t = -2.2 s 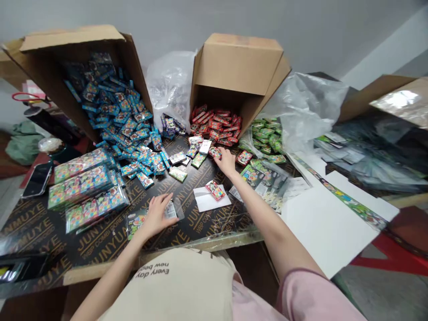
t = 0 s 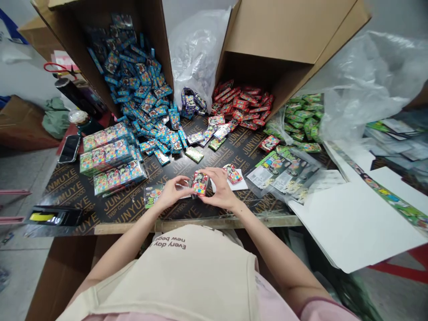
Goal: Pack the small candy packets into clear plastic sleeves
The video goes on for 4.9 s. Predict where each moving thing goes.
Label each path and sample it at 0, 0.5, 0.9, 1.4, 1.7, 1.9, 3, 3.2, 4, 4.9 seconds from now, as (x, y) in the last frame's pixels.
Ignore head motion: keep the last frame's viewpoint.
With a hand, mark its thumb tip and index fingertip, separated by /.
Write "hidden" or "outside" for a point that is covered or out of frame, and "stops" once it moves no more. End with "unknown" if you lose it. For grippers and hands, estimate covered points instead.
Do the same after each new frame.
clear printed plastic sleeve: (169, 194) (176, 189) (154, 184) (165, 197) (163, 198) (163, 197) (170, 193) (175, 183) (191, 195) (192, 197)
green candy packet: (194, 154) (194, 154) (194, 154) (191, 162) (188, 174) (185, 182) (192, 190) (189, 176) hidden hidden
left hand: (193, 193)/(189, 181) (183, 201)/(180, 170) (173, 192)/(173, 181) (186, 194)/(181, 178) (187, 171)/(190, 172) (187, 182)/(184, 187) (178, 206)/(178, 174) (184, 194)/(176, 164) (182, 171)/(181, 167) (191, 180)/(191, 182)
right hand: (201, 194)/(199, 171) (195, 201)/(196, 171) (203, 164)/(205, 148) (193, 172)/(196, 155) (189, 187)/(194, 166) (188, 197)/(185, 171) (196, 201)/(196, 173) (194, 189)/(198, 158) (196, 169)/(199, 157) (205, 174)/(197, 178)

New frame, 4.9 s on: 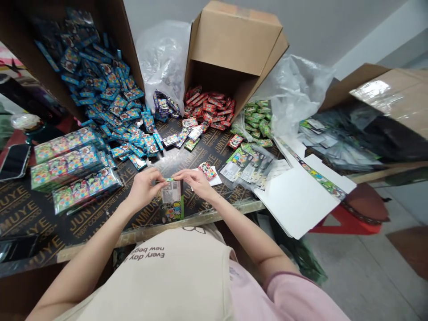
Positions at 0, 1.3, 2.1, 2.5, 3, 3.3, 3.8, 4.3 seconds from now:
white label sheet: (209, 177) (201, 171) (199, 178) (190, 190) (189, 192) (191, 194) (202, 182) (193, 184)
red candy packet: (208, 171) (208, 171) (208, 171) (208, 171) (208, 171) (208, 171) (231, 164) (207, 175)
left hand: (169, 181)/(169, 184) (191, 179)/(192, 172) (194, 177)/(193, 168) (190, 180)/(190, 184) (188, 183)/(188, 186) (191, 183)/(189, 186) (199, 173)/(199, 174) (162, 174)/(162, 170)
right hand: (181, 174)/(175, 179) (212, 171)/(215, 158) (202, 176)/(198, 167) (198, 179)/(196, 175) (203, 174)/(200, 160) (202, 177)/(194, 169) (225, 170)/(238, 151) (210, 168)/(227, 152)

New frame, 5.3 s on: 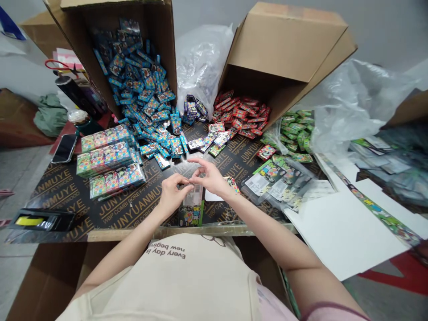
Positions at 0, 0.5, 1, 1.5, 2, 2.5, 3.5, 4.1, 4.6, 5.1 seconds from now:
clear printed plastic sleeve: (192, 204) (183, 170) (186, 182) (188, 193) (181, 206) (172, 210) (168, 210) (167, 209) (164, 209) (174, 206)
left hand: (193, 185)/(189, 185) (163, 167)/(160, 166) (167, 189)/(159, 182) (176, 199)/(167, 180) (184, 185)/(186, 183) (184, 187)/(187, 186) (178, 187)/(181, 188) (178, 186)/(179, 187) (177, 187)/(176, 187) (184, 188)/(177, 187)
right hand: (189, 180)/(187, 158) (201, 168)/(212, 151) (204, 168)/(219, 149) (193, 178)/(205, 151) (193, 184)/(197, 165) (190, 185)/(193, 168) (188, 172)/(192, 173) unknown

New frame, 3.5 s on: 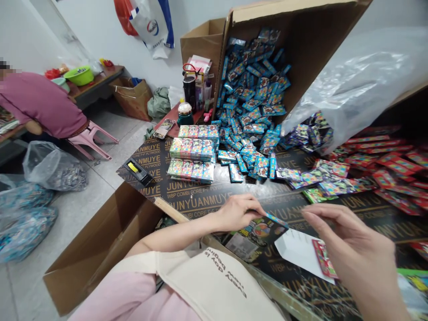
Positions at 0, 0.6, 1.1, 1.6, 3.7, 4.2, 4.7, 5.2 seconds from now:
left hand: (263, 215)/(266, 219) (262, 214)/(262, 216) (260, 215)/(259, 213) (273, 223)/(261, 214) (243, 198)/(242, 197) unknown

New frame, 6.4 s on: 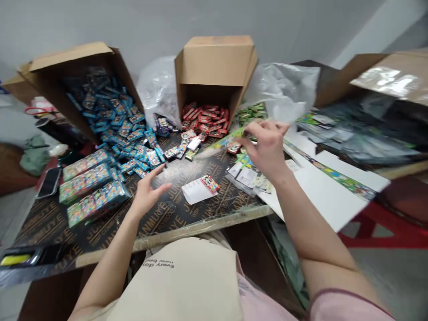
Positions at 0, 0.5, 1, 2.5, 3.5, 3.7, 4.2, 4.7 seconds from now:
clear printed plastic sleeve: (224, 143) (160, 204) (153, 202) (152, 206) (155, 207) (139, 192) (138, 207) (136, 206)
left hand: (171, 186)/(165, 168) (171, 218)/(177, 190) (157, 194)/(162, 196) (153, 189)/(154, 185) (154, 198)/(157, 196) (123, 191)/(122, 190) (127, 209)/(123, 203) (146, 197)/(142, 186)
right hand: (234, 138)/(236, 137) (164, 202)/(173, 195) (156, 190)/(157, 185) (162, 185)/(164, 181) (167, 193)/(164, 191) (164, 172)/(163, 164) (149, 164)/(154, 155) (154, 180)/(151, 164)

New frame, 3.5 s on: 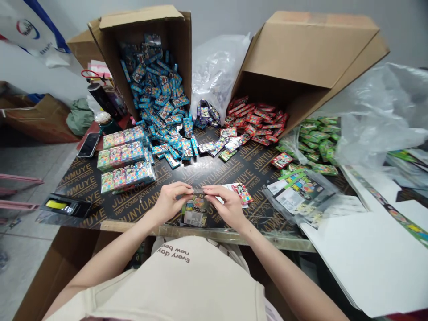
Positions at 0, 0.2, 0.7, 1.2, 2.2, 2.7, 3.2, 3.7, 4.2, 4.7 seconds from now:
clear printed plastic sleeve: (195, 209) (178, 184) (167, 196) (167, 195) (164, 194) (167, 195) (164, 194) (168, 194) (175, 194) (171, 199)
blue candy packet: hidden hidden (185, 154) (187, 163) (185, 190) (199, 183) (191, 193) (197, 194) (198, 191) hidden
left hand: (192, 195)/(194, 195) (161, 178)/(159, 176) (155, 194)/(153, 187) (176, 188)/(174, 175) (190, 188)/(191, 185) (182, 189)/(178, 176) (193, 193)/(191, 188) (183, 206)/(182, 176) (186, 207)/(182, 175) (185, 207)/(184, 182)
right hand: (206, 195)/(203, 192) (204, 169)/(204, 160) (183, 154)/(190, 145) (187, 172)/(186, 154) (180, 209)/(178, 173) (198, 194)/(205, 167) (191, 205)/(193, 177) (196, 204)/(197, 182) (195, 206)/(197, 178) (204, 155)/(205, 140)

